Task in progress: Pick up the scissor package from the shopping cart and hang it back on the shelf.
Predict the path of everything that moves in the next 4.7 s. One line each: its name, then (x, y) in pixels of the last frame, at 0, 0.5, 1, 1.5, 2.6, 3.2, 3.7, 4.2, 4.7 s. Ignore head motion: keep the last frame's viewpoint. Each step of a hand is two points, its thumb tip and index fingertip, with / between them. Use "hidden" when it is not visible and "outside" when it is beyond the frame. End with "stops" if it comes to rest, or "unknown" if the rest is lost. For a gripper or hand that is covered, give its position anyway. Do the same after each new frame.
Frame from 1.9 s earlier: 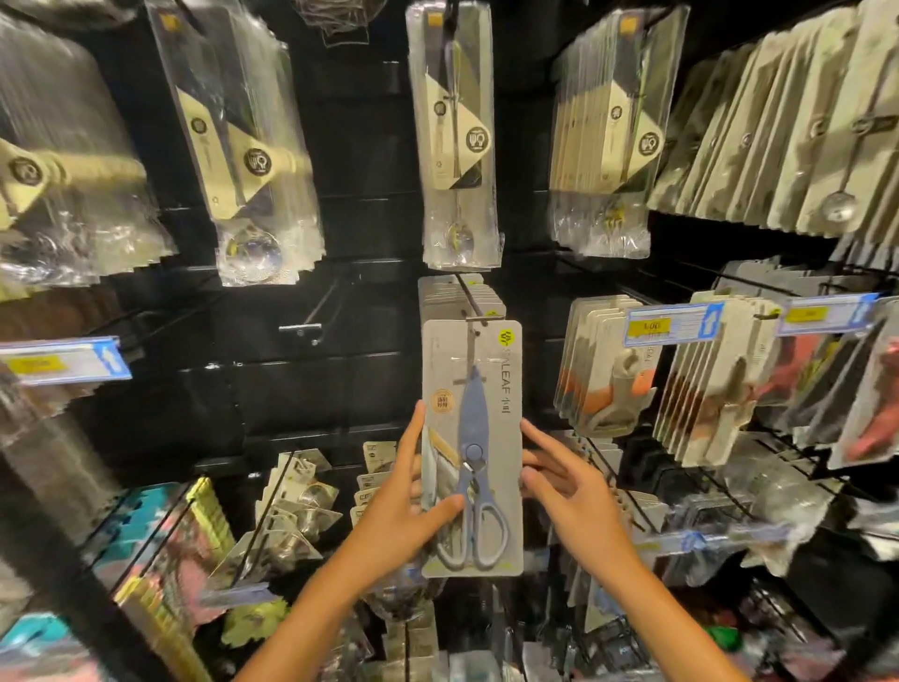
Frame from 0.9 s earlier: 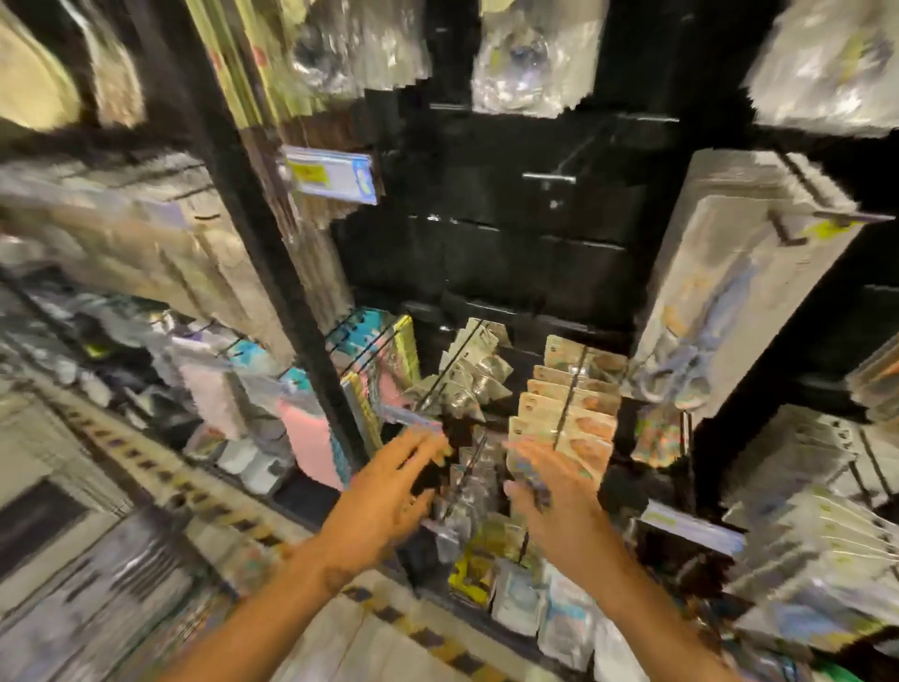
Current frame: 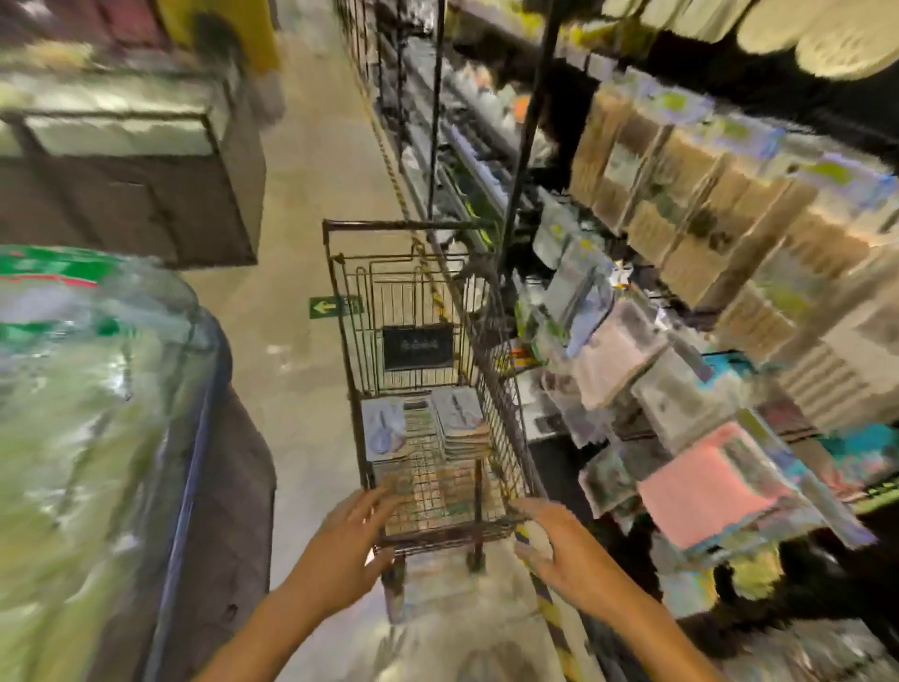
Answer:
blue-handled scissors package: (458, 412) (458, 412) (458, 412) (458, 412) (438, 422) (408, 418) (404, 418) (397, 401) (390, 337)
blue-handled scissors package: hidden hidden hidden hidden (451, 377) (451, 377) (450, 390) (448, 389) (454, 319)
left hand: (389, 566)/(396, 507) (413, 455)/(413, 423) (424, 431)/(418, 404) (418, 434)/(412, 418) (427, 415)/(412, 405) (406, 418)/(390, 396) (402, 421)/(386, 395) (396, 403)/(382, 373) (378, 338)/(372, 290)
right hand: (511, 544)/(507, 501) (482, 441)/(480, 417) (475, 418)/(472, 407) (460, 426)/(465, 417) (452, 425)/(458, 417) (451, 404)/(474, 399) (452, 427)/(481, 413) (453, 418)/(466, 416) (459, 373)/(486, 369)

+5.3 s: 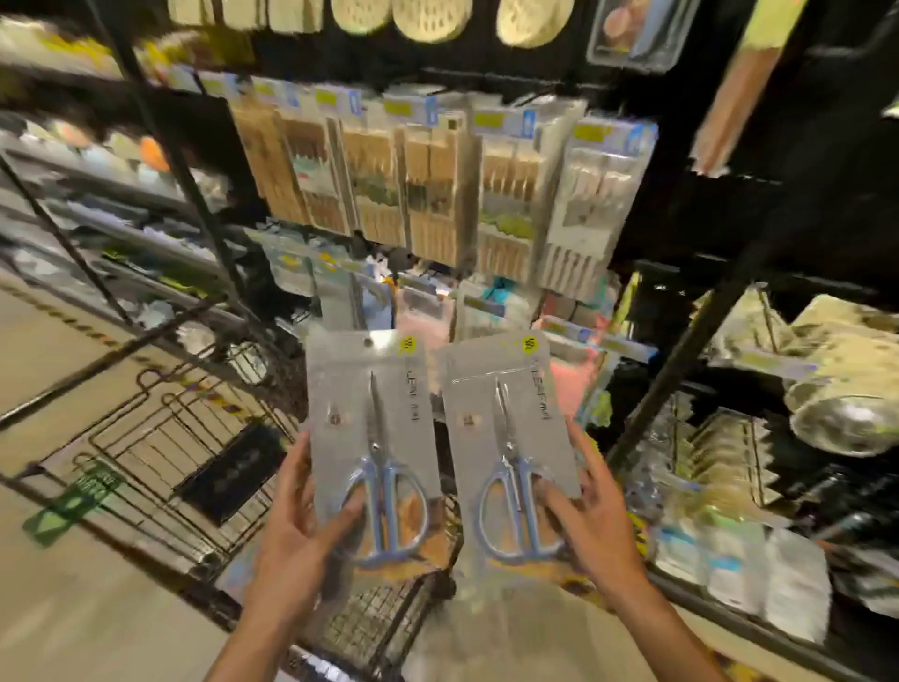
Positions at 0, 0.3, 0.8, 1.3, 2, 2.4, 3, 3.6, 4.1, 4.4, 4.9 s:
blue-handled scissors package: (377, 453) (646, 452) outside outside outside outside outside outside outside outside outside
blue-handled scissors package: (508, 453) outside outside outside outside outside outside outside stops
left hand: (377, 503)/(320, 422) (629, 509)/(591, 418) outside outside outside outside outside outside outside outside outside
right hand: (551, 486)/(575, 424) (858, 542)/outside outside outside outside outside outside outside outside outside outside

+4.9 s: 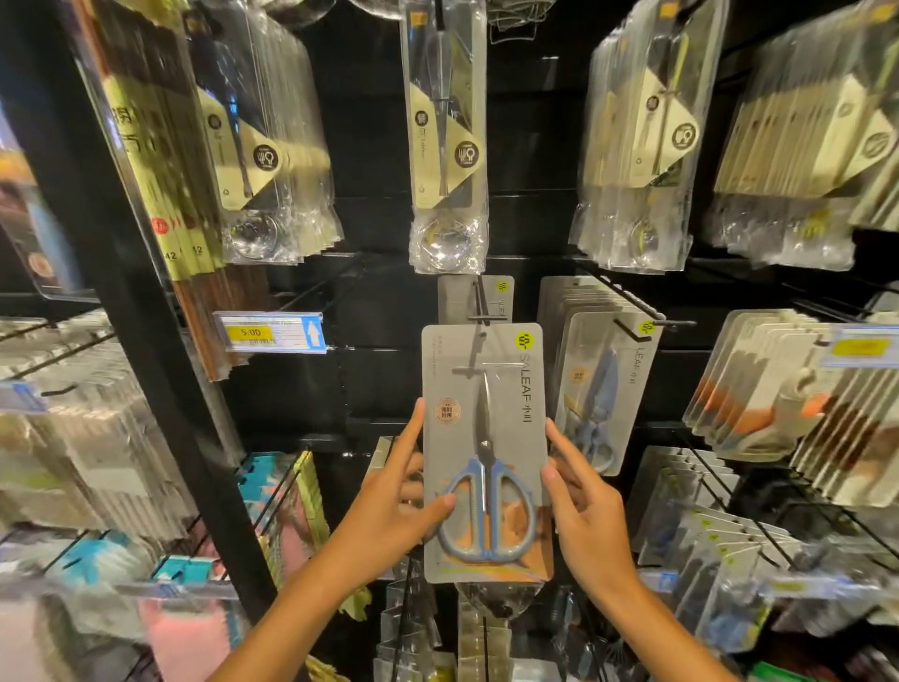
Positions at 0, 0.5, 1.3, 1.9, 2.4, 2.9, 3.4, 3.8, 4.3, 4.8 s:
blue-handled scissors package: (486, 450) (478, 393) (480, 345) stops
left hand: (459, 499)/(419, 399) (467, 433)/(432, 358) (412, 514)/(407, 452) outside unknown
right hand: (545, 470)/(545, 422) (502, 427)/(533, 368) (435, 522)/(435, 477) outside outside outside outside outside outside outside

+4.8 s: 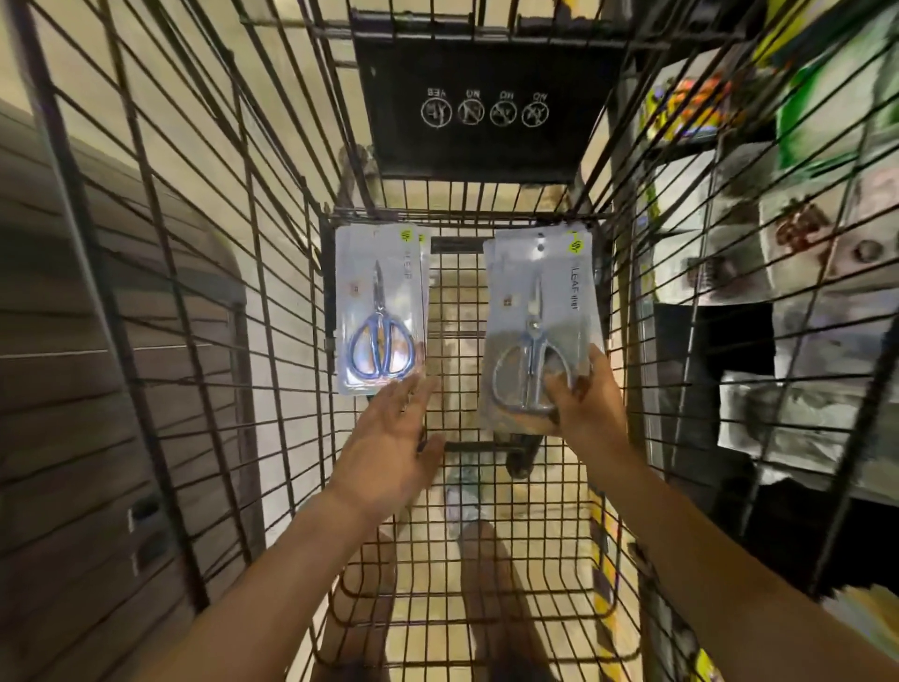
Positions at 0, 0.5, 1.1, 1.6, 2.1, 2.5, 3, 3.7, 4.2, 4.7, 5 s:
blue-handled scissors package: (537, 335) (465, 394) (425, 348) (428, 359) (393, 371) outside hidden hidden hidden hidden hidden
blue-handled scissors package: hidden (548, 315) (548, 315) (538, 321) (537, 352) hidden hidden hidden hidden hidden hidden
left hand: (444, 430)/(434, 369) (449, 432)/(418, 352) (413, 392)/(382, 314) (421, 402)/(378, 325) (382, 419)/(349, 327) outside unknown
right hand: (550, 373)/(569, 338) (494, 449)/(507, 404) (530, 343)/(590, 306) (520, 369)/(599, 311) (542, 386)/(570, 350) outside unknown

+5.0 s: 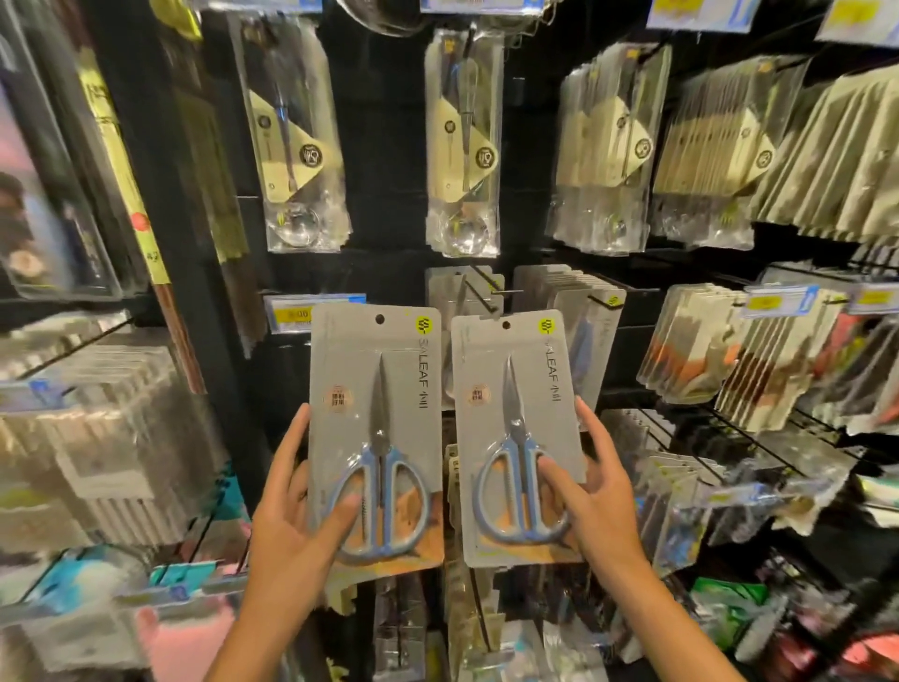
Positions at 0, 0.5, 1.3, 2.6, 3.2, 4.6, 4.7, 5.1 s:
blue-handled scissors package: (377, 439) (384, 411) (391, 369) (487, 416) (495, 406) (477, 331) (477, 331) hidden
blue-handled scissors package: (517, 436) (503, 413) (471, 354) (477, 285) (477, 285) hidden hidden hidden
left hand: (364, 493)/(308, 408) (375, 461)/(316, 381) (379, 420)/(326, 344) (465, 457)/(427, 381) (477, 445)/(442, 374) (404, 490)/(401, 441) (367, 556)/(362, 495) outside
right hand: (545, 461)/(573, 401) (529, 430)/(554, 380) (483, 364)/(509, 332) (536, 430)/(544, 377) (542, 419)/(546, 373) (440, 469)/(424, 443) (411, 516)/(387, 495) outside

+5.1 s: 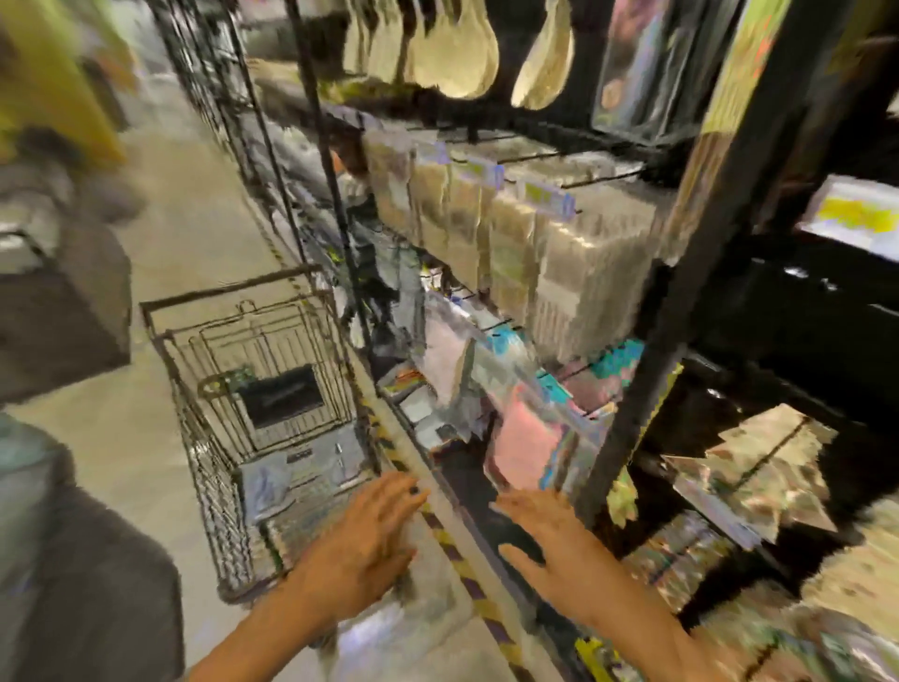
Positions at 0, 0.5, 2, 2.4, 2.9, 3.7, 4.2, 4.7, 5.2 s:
blue-handled scissors package: (334, 457) (334, 457) (334, 457) (334, 457) (334, 454) (290, 480) (278, 480) stops
left hand: (423, 543)/(431, 489) (187, 557)/(200, 514) (280, 492)/(277, 472) (294, 490)/(293, 473) (291, 487)/(294, 484) (278, 482)/(263, 464) (270, 485)/(260, 466) (268, 486)/(252, 466) (269, 485)/(252, 471)
right hand: (506, 538)/(495, 493) (289, 530)/(292, 488) (332, 485)/(337, 472) (327, 463)/(345, 453) (328, 472)/(340, 459) (314, 487)/(312, 478) (334, 475)/(352, 452) (328, 478)/(349, 456) (335, 485)/(348, 465)

